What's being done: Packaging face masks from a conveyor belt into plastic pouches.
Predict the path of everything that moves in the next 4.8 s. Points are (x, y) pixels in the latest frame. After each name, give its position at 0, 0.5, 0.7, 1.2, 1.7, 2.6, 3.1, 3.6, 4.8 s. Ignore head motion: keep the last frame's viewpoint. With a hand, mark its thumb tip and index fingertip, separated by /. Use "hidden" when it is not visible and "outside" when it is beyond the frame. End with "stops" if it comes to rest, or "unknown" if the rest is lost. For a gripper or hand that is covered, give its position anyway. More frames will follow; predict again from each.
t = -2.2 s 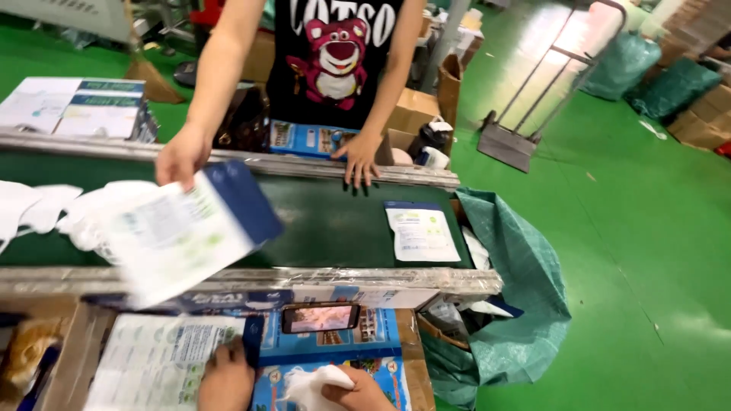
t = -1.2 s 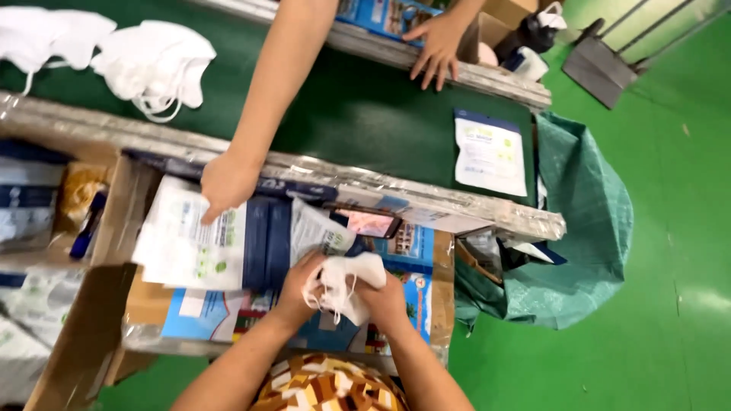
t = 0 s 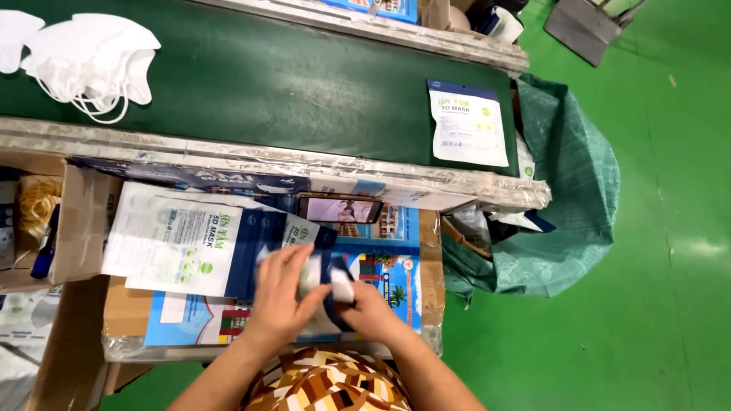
white and navy mask pouch: (311, 288) (301, 300) (319, 307) (314, 315) (507, 159) (537, 146) hidden hidden hidden
stack of white face masks: (91, 59) (91, 59) (91, 59) (91, 59) (91, 59) (340, 254) (356, 289) (364, 296) (360, 285)
white and navy mask pouch: (306, 235) (306, 235) (306, 235) (306, 235) (306, 235) (306, 235) (306, 235) (306, 235) (333, 239)
left hand: (325, 284)/(313, 253) (308, 271)/(304, 270) (320, 291)/(314, 284) (308, 296)/(306, 294) (206, 138)/(152, 83) (306, 279)/(317, 255) (318, 311)/(345, 258) (334, 305)/(354, 271) (334, 288)/(328, 278)
right hand: (336, 305)/(327, 292) (325, 311)/(325, 302) (331, 301)/(335, 286) (330, 303)/(337, 300) (397, 270)/(392, 257) (366, 272)/(369, 231) (344, 309)/(370, 265) (346, 304)/(349, 281) (351, 295)/(355, 274)

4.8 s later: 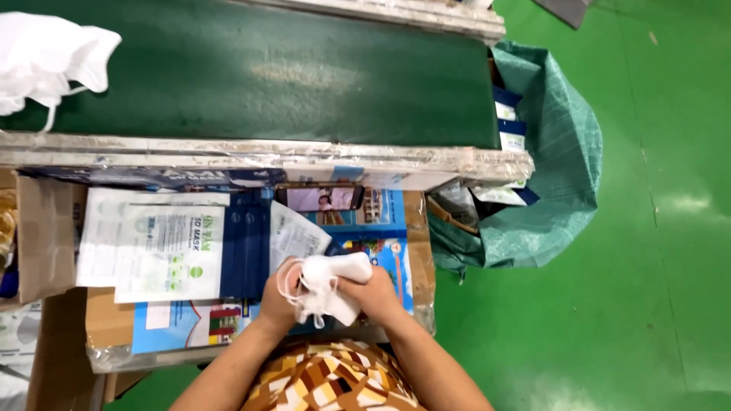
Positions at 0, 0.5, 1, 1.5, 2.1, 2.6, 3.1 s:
white and navy mask pouch: (299, 240) (308, 283) (311, 306) (333, 307) (315, 307) (221, 298) (239, 249)
left hand: (318, 283)/(312, 273) (322, 282)/(313, 259) (334, 289)/(330, 284) (334, 304)/(330, 295) (323, 308)/(322, 299) (275, 307)/(276, 293) (211, 319)/(205, 299)
right hand: (337, 288)/(340, 267) (337, 305)/(332, 295) (341, 315)/(337, 298) (352, 299)/(345, 292) (338, 300)/(333, 291) (298, 299)/(293, 290) (352, 255)/(351, 248)

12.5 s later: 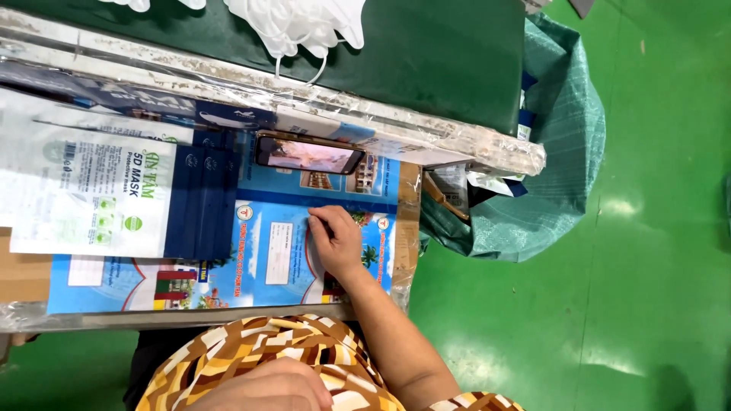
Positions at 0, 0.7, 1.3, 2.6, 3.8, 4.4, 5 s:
stack of white face masks: (299, 21) (299, 21) (299, 21) (299, 21) (250, 229) (274, 253) (276, 252)
left hand: outside (285, 408)/(264, 406) (276, 403)/(257, 400) outside/(316, 378) (227, 237)/(225, 207) (242, 254)/(260, 206) (247, 263)/(263, 216)
right hand: (312, 218)/(312, 210) (304, 214)/(305, 207) (304, 214)/(305, 207) (303, 208)/(304, 201) (270, 232)/(275, 200) (268, 265)/(284, 213) (262, 252)/(272, 217)

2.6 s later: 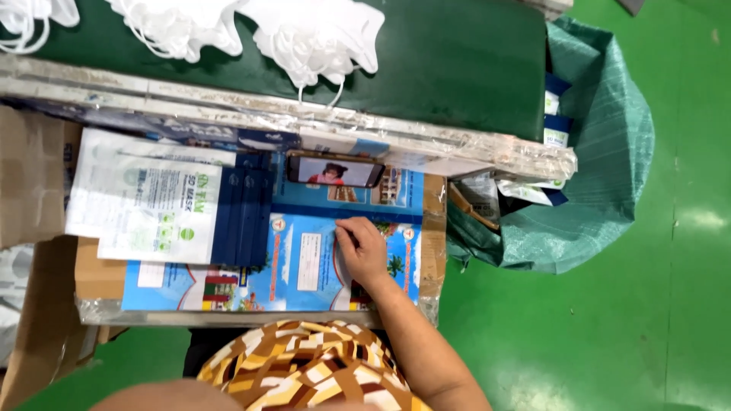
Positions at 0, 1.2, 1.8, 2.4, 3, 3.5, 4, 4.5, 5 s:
stack of white face masks: (314, 37) (283, 251) (303, 271) (301, 269) (445, 348) (301, 277) (289, 261) hidden hidden
white and navy mask pouch: (174, 212) (174, 212) (174, 212) (174, 212) (155, 214) (159, 225) (231, 248) (271, 299) (292, 291)
left hand: outside/(337, 381) (272, 262)/(270, 235) (285, 277)/(296, 231) (290, 284)/(298, 239) (226, 224)/(217, 200) (196, 214)/(188, 217) (276, 271)/(270, 263) (264, 264)/(265, 260) (289, 266)/(286, 256)
right hand: (338, 230)/(338, 223) (307, 254)/(311, 225) (309, 285)/(319, 236) (302, 273)/(307, 239) (371, 282)/(356, 270) (318, 278)/(312, 263) (288, 264)/(289, 246) (290, 295)/(282, 283) (300, 265)/(298, 258)

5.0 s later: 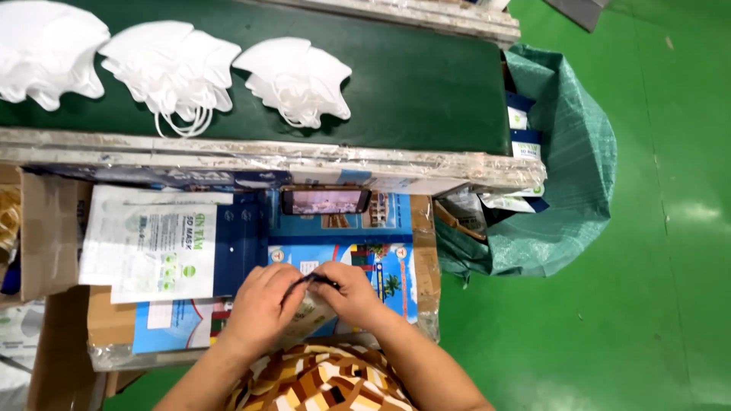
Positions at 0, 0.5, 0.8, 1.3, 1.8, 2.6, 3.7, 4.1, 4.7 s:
white and navy mask pouch: (306, 311) (333, 252) (508, 125) (519, 139) stops
stack of white face masks: (296, 80) (296, 80) (306, 69) (321, 236) (296, 272) (299, 273) (304, 277) (304, 284) (303, 274)
white and navy mask pouch: (180, 251) (180, 251) (180, 251) (180, 251) (180, 251) (180, 251) (171, 261) (162, 257) (205, 278)
left hand: (302, 288)/(299, 279) (302, 232)/(296, 217) (335, 124)/(305, 69) (301, 265)/(301, 229) (280, 284)/(293, 253) (287, 294)/(304, 249) (225, 261)/(215, 239) (215, 243)/(207, 243) (284, 286)/(280, 284)
right hand: (311, 288)/(309, 282) (383, 261)/(379, 253) (385, 252)/(378, 236) (335, 257)/(336, 231) (311, 302)/(322, 248) (308, 282)/(303, 264) (335, 286)/(318, 264) (328, 294)/(316, 277) (296, 293)/(295, 281)

